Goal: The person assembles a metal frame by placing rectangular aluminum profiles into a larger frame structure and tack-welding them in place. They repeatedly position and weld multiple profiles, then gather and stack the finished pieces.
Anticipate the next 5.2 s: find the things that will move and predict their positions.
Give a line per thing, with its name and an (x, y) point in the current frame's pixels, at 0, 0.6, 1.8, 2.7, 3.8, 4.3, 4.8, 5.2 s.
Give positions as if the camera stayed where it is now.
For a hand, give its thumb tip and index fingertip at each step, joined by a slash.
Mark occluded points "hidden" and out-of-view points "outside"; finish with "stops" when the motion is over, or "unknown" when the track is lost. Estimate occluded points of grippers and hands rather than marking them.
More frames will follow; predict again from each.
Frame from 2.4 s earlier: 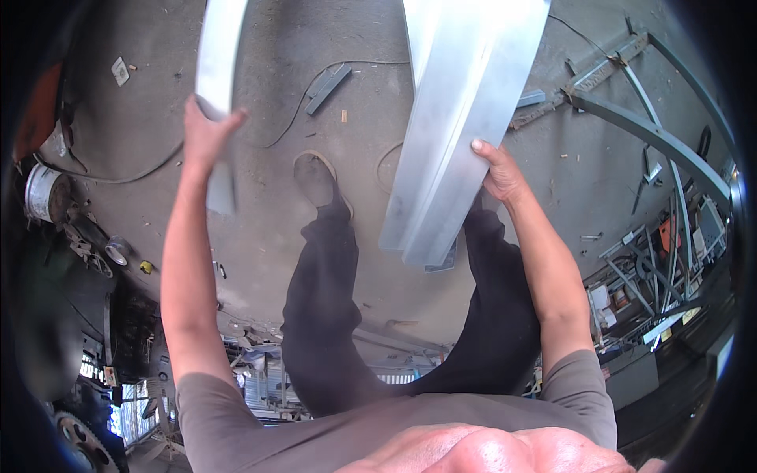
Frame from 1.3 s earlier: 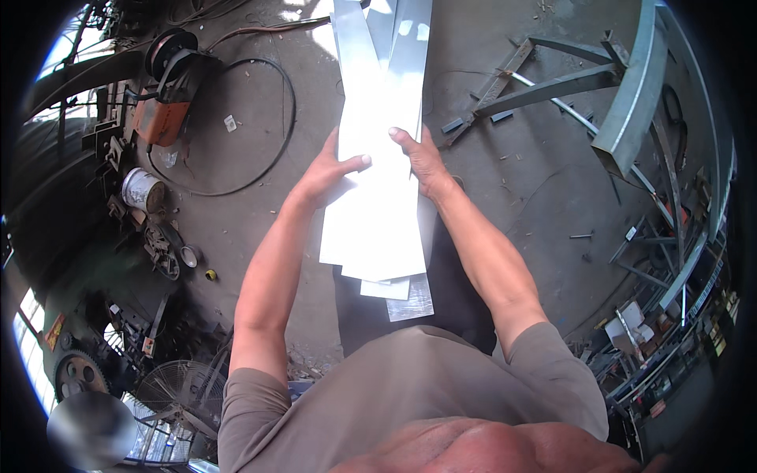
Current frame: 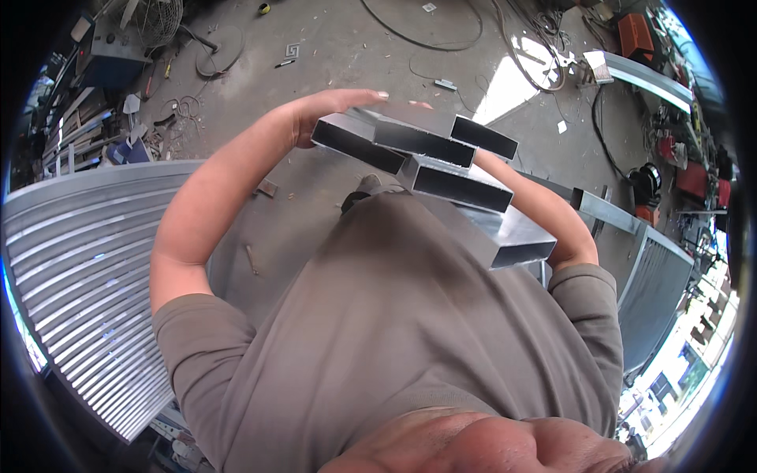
bundle of rectangular aluminum tubes: (428, 166) (431, 154) (379, 91) (364, 95) (381, 126) (392, 121) (408, 121) (401, 105)
left hand: (386, 93)/(391, 112) (349, 117)/(366, 123) (354, 95)/(357, 84) (344, 107)/(329, 77) (378, 174)/(330, 112) (400, 160)/(353, 90) (409, 162)/(373, 85) (421, 167)/(364, 84)
right hand: (417, 102)/(400, 110) (411, 134)/(404, 132) (421, 67)/(413, 53) (419, 61)/(389, 56) (398, 135)/(401, 87) (439, 136)/(402, 75) (468, 187)/(446, 67) (417, 174)/(433, 40)

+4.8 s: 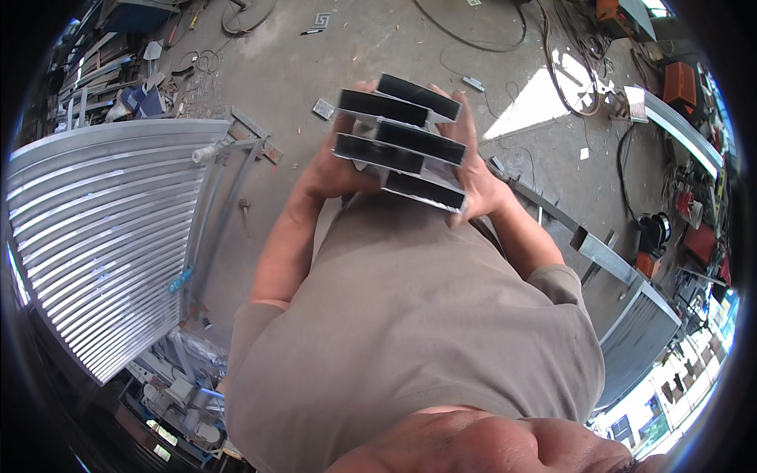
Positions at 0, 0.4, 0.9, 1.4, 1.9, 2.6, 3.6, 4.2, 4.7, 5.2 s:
bundle of rectangular aluminum tubes: (400, 142) (393, 124) (395, 124) (375, 141) (503, 21) (592, 41) (440, 140) (405, 221) (393, 287) (392, 324)
left hand: (397, 181)/(372, 91) (406, 193)/(362, 87) (391, 219)/(351, 72) (396, 135)/(395, 95) unknown
right hand: (446, 234)/(458, 86) (391, 211)/(442, 57) (379, 193)/(448, 57) (396, 160)/(418, 83) (441, 72)/(491, 3) (663, 90)/(619, 23) (478, 115)/(443, 111) (411, 182)/(402, 195) (383, 250)/(379, 262) (382, 268)/(380, 283)

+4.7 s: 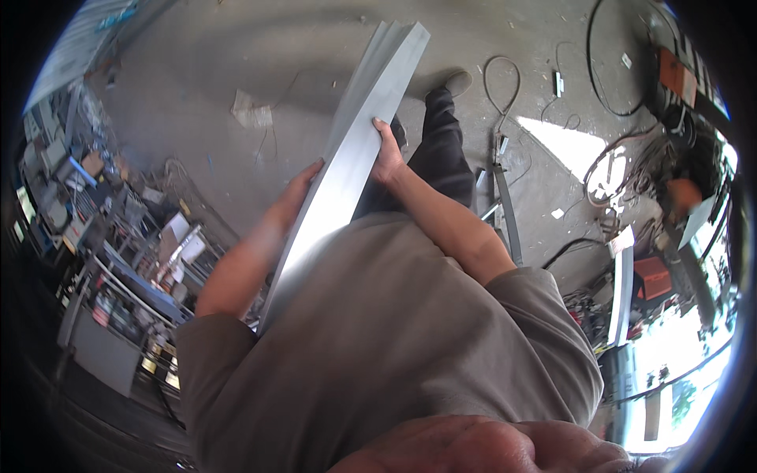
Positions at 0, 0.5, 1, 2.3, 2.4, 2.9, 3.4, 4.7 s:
bundle of rectangular aluminum tubes: (347, 166) (317, 211) (325, 199) (273, 245) (291, 205) (313, 189) (378, 170) (242, 41)
left hand: (321, 165)/(340, 175) (271, 295)/(281, 258) (236, 329)/(261, 271) (284, 373)/(208, 195) (362, 308)/(214, 180) (371, 258)/(196, 194) (401, 251)/(245, 162) (278, 136)/(157, 13)
right hand: (375, 117)/(351, 123) (348, 132)/(327, 146) (359, 102)/(335, 118) (421, 331)/(253, 38) (385, 294)/(244, 21) (397, 230)/(245, 66) (422, 178)/(314, 93) (304, 116)/outside

